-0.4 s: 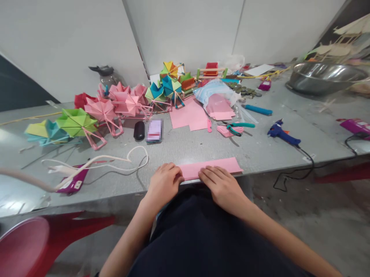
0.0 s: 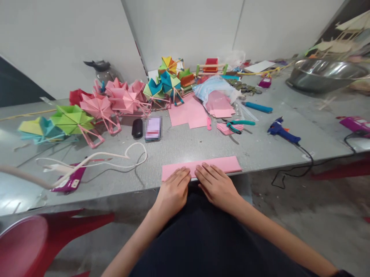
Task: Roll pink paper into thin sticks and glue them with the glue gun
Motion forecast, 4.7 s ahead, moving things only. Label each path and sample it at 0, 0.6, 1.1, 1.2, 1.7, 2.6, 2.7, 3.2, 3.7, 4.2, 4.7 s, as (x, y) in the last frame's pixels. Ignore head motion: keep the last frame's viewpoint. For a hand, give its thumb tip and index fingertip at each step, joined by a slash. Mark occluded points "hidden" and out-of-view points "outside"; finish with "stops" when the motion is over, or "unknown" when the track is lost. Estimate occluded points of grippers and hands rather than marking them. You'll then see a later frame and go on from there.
left hand: (185, 183)/(194, 175) (195, 189)/(197, 176) (178, 188)/(181, 173) (173, 188)/(175, 173) (203, 188)/(203, 173) (186, 177)/(186, 181) (184, 177)/(186, 180) (184, 173)/(186, 176) (188, 176)/(193, 175) (197, 185)/(198, 172) (192, 185)/(195, 172)
right hand: (201, 183)/(193, 172) (210, 183)/(205, 168) (227, 181)/(225, 164) (226, 181)/(225, 165) (207, 184)/(201, 169) (225, 175)/(219, 177) (226, 175)/(219, 177) (214, 175)/(207, 176) (211, 179)/(200, 173) (204, 184)/(200, 169) (224, 182)/(228, 162)

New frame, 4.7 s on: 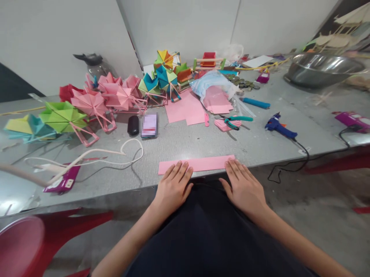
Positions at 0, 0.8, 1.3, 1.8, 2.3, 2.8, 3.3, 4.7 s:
left hand: (190, 183)/(192, 169) (169, 179)/(170, 183) (170, 173)/(173, 176) (189, 185)/(191, 173) (193, 186)/(193, 172) (171, 184)/(175, 172) (175, 177)/(178, 180) (181, 185)/(183, 170)
right hand: (221, 178)/(225, 159) (224, 173)/(219, 172) (224, 169)/(219, 172) (214, 173)/(210, 169) (202, 183)/(197, 172) (225, 178)/(223, 166) (226, 168)/(226, 171) (218, 181)/(214, 167)

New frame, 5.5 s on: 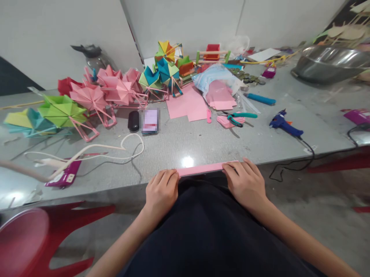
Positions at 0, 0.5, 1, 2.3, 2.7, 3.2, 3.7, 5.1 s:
long pink paper strip: (199, 169) (200, 169) (200, 168) (199, 168) (198, 167) (202, 171) (181, 136) (170, 146)
left hand: (177, 176)/(179, 176) (176, 174)/(178, 178) (176, 172)/(175, 177) (198, 183)/(198, 167) (177, 182)/(181, 167) (181, 176)/(181, 176) (189, 130)/(186, 139) (183, 129)/(184, 135)
right hand: (228, 169)/(223, 167) (233, 168)/(226, 169) (229, 164)/(227, 168) (205, 180)/(195, 168) (221, 176)/(214, 162) (231, 160)/(226, 164) (200, 95)/(207, 106) (285, 100)/(284, 105)

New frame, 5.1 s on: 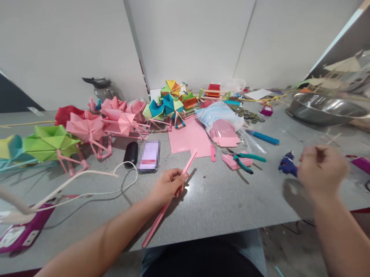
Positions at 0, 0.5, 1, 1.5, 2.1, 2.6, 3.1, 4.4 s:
long pink paper strip: (172, 195) (168, 198) (167, 196) (164, 194) (166, 199) (166, 199) (166, 199) (167, 196)
blue hot glue gun: (290, 166) (277, 159) (250, 146) (209, 157) (207, 168) (208, 167) (210, 165) (217, 152)
left hand: (188, 174)/(188, 179) (184, 172)/(185, 180) (182, 170)/(182, 175) (178, 168)/(178, 175) (182, 174)/(182, 182) (182, 174)/(182, 183) (181, 175)/(181, 184) (184, 172)/(183, 171)

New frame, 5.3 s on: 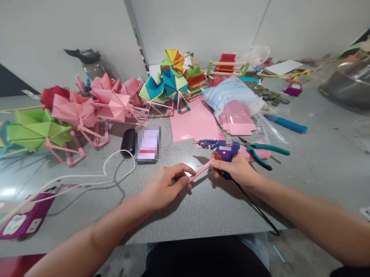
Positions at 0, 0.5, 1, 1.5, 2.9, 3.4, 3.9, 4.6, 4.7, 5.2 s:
long pink paper strip: (171, 193) (169, 174) (172, 185) (171, 188) (159, 209) (176, 224) (185, 213) (177, 187) (174, 187) (178, 184)
blue hot glue gun: (221, 149) (230, 144) (211, 165) (211, 167) (228, 150) (222, 157) (229, 148) (233, 148) (227, 154) (217, 166)
left hand: (191, 177)/(196, 177) (181, 177)/(185, 177) (185, 187)/(186, 189) (203, 205)/(202, 186) (181, 163)/(175, 156) (206, 177)/(202, 181) (205, 187)/(196, 194) (188, 171)/(191, 173) (186, 169)/(188, 164) (183, 176)/(183, 155)
right hand: (207, 161)/(212, 162) (215, 155)/(218, 152) (206, 178)/(214, 174) (208, 179)/(211, 176) (210, 159)/(216, 162) (201, 170)/(210, 169) (210, 155)/(219, 159) (225, 148)/(216, 156) (221, 156)/(213, 165) (213, 168)/(214, 184)

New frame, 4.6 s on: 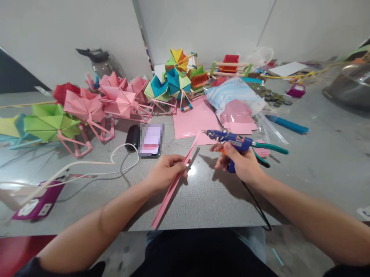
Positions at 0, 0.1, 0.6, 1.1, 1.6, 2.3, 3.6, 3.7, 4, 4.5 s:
blue hot glue gun: (231, 143) (226, 149) (216, 160) (214, 163) (217, 159) (219, 157) (219, 155) (219, 155) (219, 157) (219, 159)
left hand: (188, 165)/(191, 168) (186, 164)/(189, 159) (183, 170)/(184, 150) (185, 169)/(184, 150) (183, 170)/(184, 149) stops
right hand: (223, 142)/(216, 151) (219, 150)/(212, 160) (211, 161)/(212, 178) (209, 165)/(214, 180) (211, 161)/(218, 173) (210, 160)/(219, 172) unknown

